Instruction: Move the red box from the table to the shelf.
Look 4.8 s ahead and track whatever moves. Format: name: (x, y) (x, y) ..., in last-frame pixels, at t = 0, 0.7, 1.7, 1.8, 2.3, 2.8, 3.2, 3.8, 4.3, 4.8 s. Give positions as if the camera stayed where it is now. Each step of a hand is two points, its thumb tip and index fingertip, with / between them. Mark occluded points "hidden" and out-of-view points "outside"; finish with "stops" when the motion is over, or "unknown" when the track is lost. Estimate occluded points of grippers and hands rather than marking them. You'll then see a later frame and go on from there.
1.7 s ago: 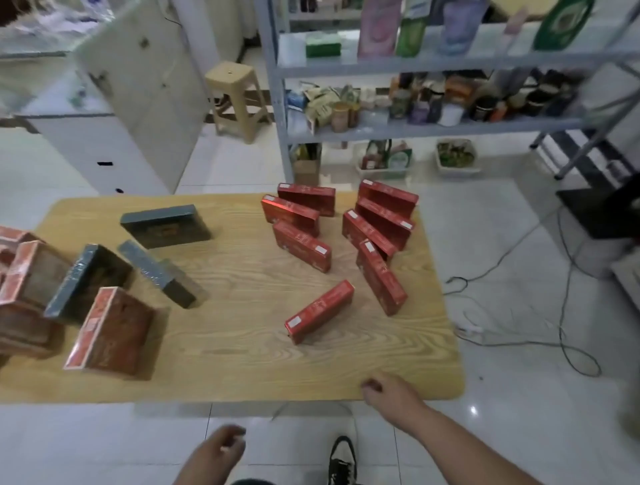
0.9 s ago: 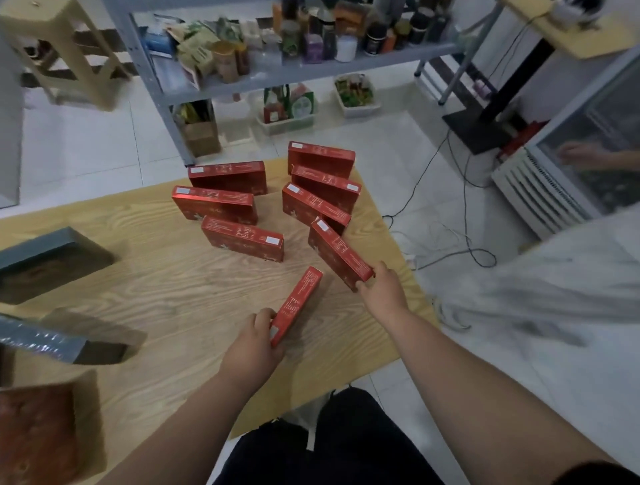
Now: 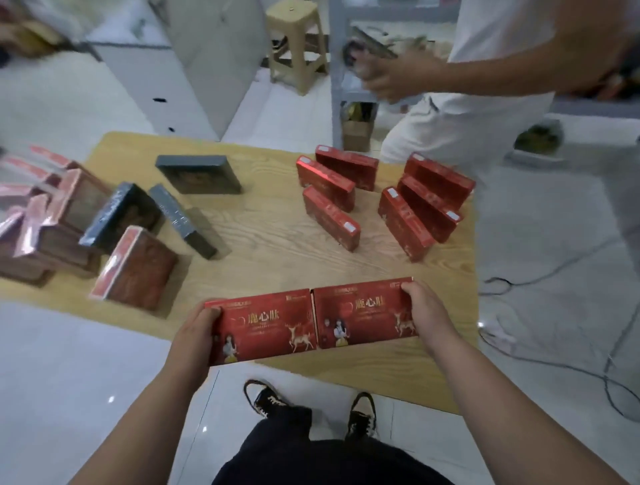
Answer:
red box with deer print: (261, 326) outside outside hidden hidden hidden hidden hidden hidden hidden
red box with deer print: (365, 313) (87, 445) outside outside hidden hidden hidden hidden hidden hidden
left hand: (215, 308)/(230, 306) outside unknown
right hand: (403, 283)/(399, 295) (89, 387)/(95, 400) outside outside unknown

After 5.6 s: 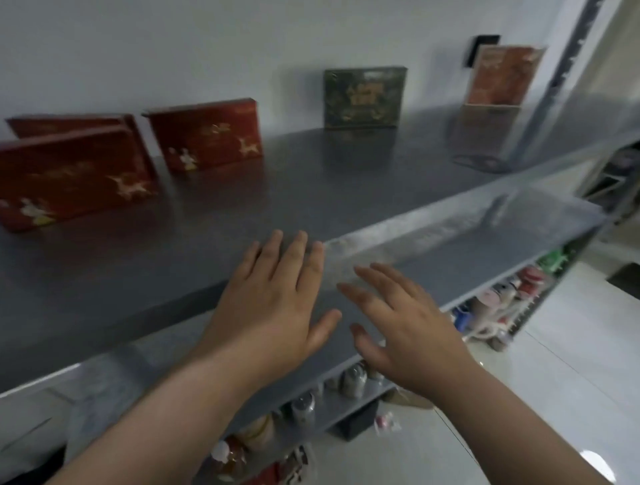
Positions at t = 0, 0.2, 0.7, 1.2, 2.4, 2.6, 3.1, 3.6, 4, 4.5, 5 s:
left hand: (331, 305)/(309, 258) (433, 377)/(418, 332) outside outside unknown
right hand: (353, 328)/(344, 284) (446, 391)/(434, 367) outside outside unknown

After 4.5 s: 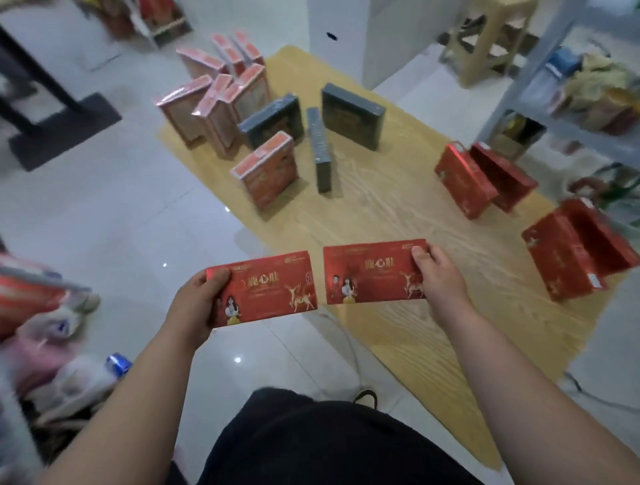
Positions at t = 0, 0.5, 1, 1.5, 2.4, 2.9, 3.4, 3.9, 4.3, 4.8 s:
red box with deer print: (262, 288) (44, 360) outside outside hidden hidden hidden hidden hidden hidden
red box with deer print: (376, 272) (154, 274) outside outside hidden hidden hidden hidden hidden hidden
left hand: (228, 272)/(234, 273) outside outside outside unknown
right hand: (414, 248)/(409, 245) (146, 236)/(141, 245) outside outside unknown

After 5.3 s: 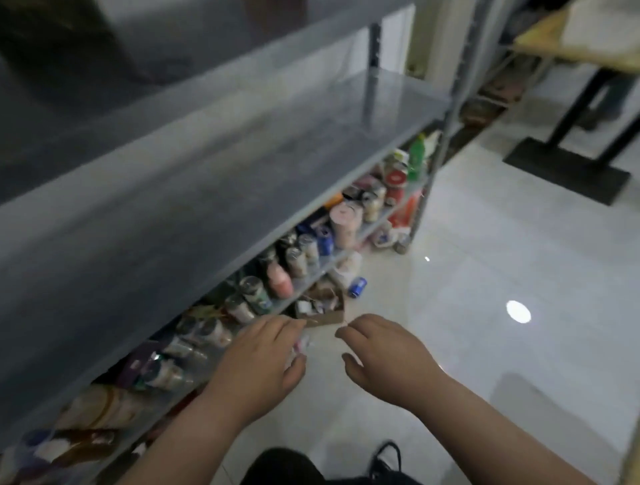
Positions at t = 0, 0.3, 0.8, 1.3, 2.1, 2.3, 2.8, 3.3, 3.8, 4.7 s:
red box with deer print: hidden hidden outside outside outside outside outside outside outside (344, 379)
red box with deer print: hidden hidden hidden hidden hidden hidden outside outside outside (456, 458)
left hand: (303, 355)/(300, 328) (369, 355)/(372, 331) outside/(451, 481) outside unknown
right hand: (350, 362)/(349, 346) (408, 389)/(409, 372) outside outside unknown

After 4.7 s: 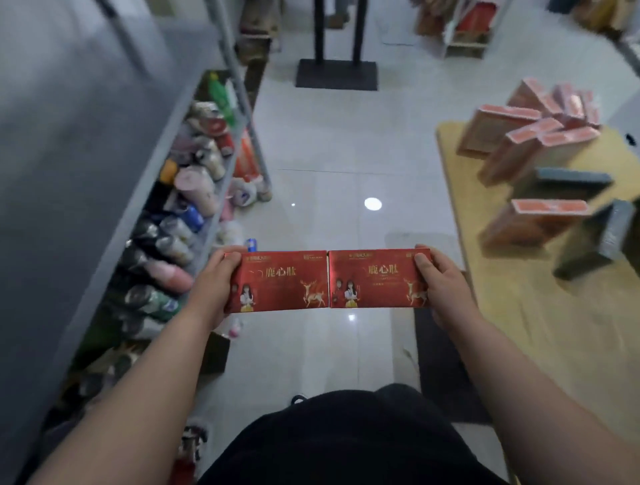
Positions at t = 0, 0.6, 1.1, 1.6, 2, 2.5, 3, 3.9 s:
red box with deer print: (278, 281) (142, 333) outside hidden hidden hidden hidden hidden
red box with deer print: (380, 278) (228, 243) (6, 412) hidden hidden hidden hidden hidden
left hand: (239, 254)/(249, 252) (63, 361)/(77, 342) outside unknown
right hand: (417, 255)/(413, 248) (231, 199)/(225, 202) outside unknown

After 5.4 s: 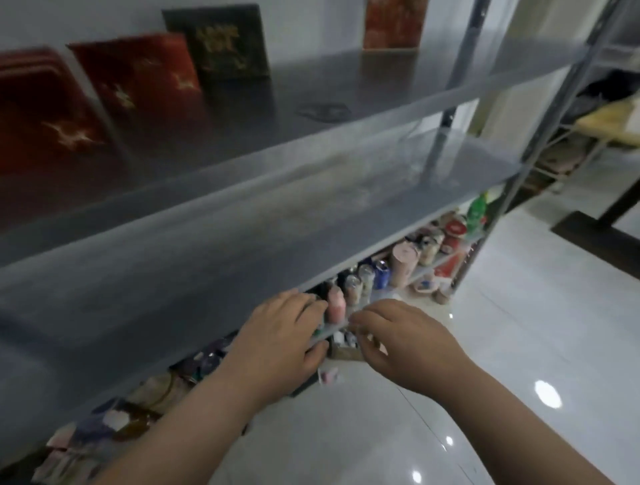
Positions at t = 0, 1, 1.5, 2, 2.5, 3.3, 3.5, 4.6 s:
left hand: (320, 345)/(318, 315) outside outside outside unknown
right hand: (364, 339)/(356, 324) outside outside unknown

